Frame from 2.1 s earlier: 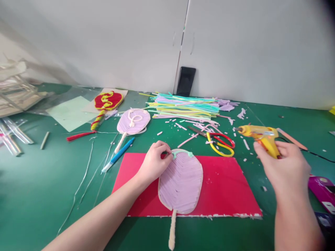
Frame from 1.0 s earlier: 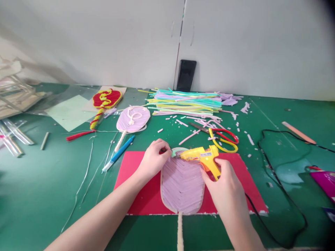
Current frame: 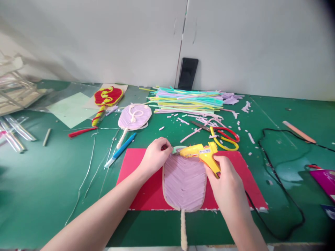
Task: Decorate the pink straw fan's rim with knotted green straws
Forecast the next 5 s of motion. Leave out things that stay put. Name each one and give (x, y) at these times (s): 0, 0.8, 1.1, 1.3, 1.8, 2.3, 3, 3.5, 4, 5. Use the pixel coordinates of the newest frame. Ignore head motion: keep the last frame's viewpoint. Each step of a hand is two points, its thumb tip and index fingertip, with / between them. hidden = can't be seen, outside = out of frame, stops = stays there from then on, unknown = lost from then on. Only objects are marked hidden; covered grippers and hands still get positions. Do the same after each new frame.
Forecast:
right hand: (209, 164)/(211, 161) (202, 165)/(216, 159) (202, 164)/(214, 159) (203, 163)/(214, 158) (209, 164)/(213, 160) (212, 165)/(214, 162) (209, 164)/(211, 160) (210, 165)/(215, 161) (207, 163)/(214, 159) (210, 165)/(212, 160)

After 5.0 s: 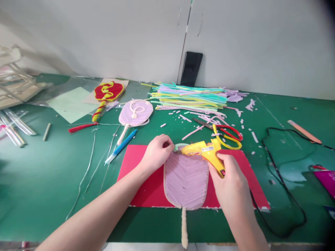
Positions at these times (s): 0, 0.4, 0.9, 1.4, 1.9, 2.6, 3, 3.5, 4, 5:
yellow hot glue gun: (207, 150) (208, 149) (207, 150) (208, 152) (234, 144) (256, 141) stops
right hand: (212, 163)/(215, 158) (213, 163)/(215, 158) (212, 164)/(215, 158) (214, 165)/(217, 160) (227, 156)/(239, 152) (206, 137)/(204, 135) (189, 145)/(187, 146) (191, 144)/(189, 145) (197, 141)/(194, 142) (195, 148)/(195, 149)

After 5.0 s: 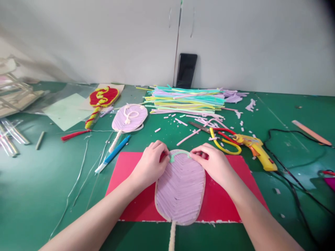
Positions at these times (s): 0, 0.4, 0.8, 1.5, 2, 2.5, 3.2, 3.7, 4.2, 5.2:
pink straw fan: (180, 188) (180, 188) (179, 188) (180, 187) (181, 181) (181, 181) (180, 183) (179, 184) (179, 187) (178, 187)
left hand: (166, 156)/(168, 158) (167, 156)/(169, 156) (166, 156)/(169, 155) (168, 157)/(171, 153) (175, 156)/(174, 147) (176, 154)/(174, 150) (174, 154)/(174, 154) (174, 155)/(169, 161) (175, 153)/(168, 162) (175, 156)/(166, 162)
right hand: (191, 155)/(191, 155) (190, 156)/(189, 154) (190, 156)/(188, 155) (191, 155)/(190, 153) (194, 150)/(193, 148) (192, 150)/(188, 151) (190, 152)/(189, 155) (187, 154)/(187, 157) stops

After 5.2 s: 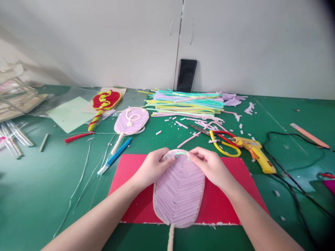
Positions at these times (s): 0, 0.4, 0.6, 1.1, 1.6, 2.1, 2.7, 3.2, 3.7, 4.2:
pink straw fan: (179, 189) (178, 193) (177, 195) (179, 194) (180, 185) (180, 184) (178, 190) (178, 197) (180, 196) (181, 192)
right hand: (187, 154)/(187, 159) (186, 157)/(185, 161) (185, 158)/(185, 163) (184, 158)/(185, 164) (189, 152)/(190, 160) (197, 146)/(191, 155) (188, 154)/(188, 160) (186, 157)/(186, 164) (185, 157)/(186, 164) (191, 152)/(193, 163)

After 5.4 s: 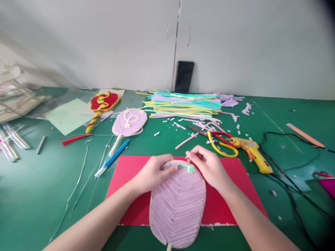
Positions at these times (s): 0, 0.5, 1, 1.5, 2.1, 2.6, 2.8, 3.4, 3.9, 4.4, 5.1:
pink straw fan: (177, 204) (178, 196) (177, 190) (179, 189) (180, 182) (179, 181) (178, 181) (179, 182) (178, 183) (177, 181) (180, 186)
short knotted green straw: (183, 165) (180, 158) (177, 153) (177, 153) (179, 148) (180, 147) (180, 147) (181, 147) (180, 148) (178, 148) (177, 151)
left hand: (179, 166)/(170, 172) (175, 158)/(167, 167) (172, 154)/(164, 163) (167, 148)/(170, 160) (165, 148)/(167, 158) (170, 152)/(163, 159) (170, 152)/(163, 159) (171, 153)/(165, 159) (172, 154)/(166, 162) (167, 150)/(168, 156) (165, 151)/(162, 162)
right hand: (187, 153)/(190, 161) (202, 143)/(203, 160) (200, 145)/(192, 158) (185, 157)/(190, 164) (192, 148)/(192, 156) (195, 148)/(186, 152) (190, 152)/(185, 152) (189, 153)/(188, 156) (187, 155)/(187, 158) (187, 153)/(188, 158) (187, 151)/(186, 151)

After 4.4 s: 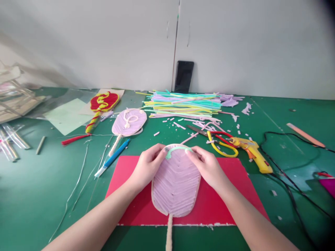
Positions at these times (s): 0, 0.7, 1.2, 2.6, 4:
pink straw fan: (176, 181) (180, 186) stops
long green straw: hidden hidden hidden (257, 133) (207, 158)
left hand: (167, 150)/(168, 156) (165, 151)/(162, 162) (161, 150)/(163, 151) (161, 147)/(165, 149) (167, 148)/(167, 156)
right hand: (187, 153)/(187, 158) (186, 151)/(185, 151) (192, 145)/(189, 152) (226, 123)/(208, 128) (197, 150)/(192, 154)

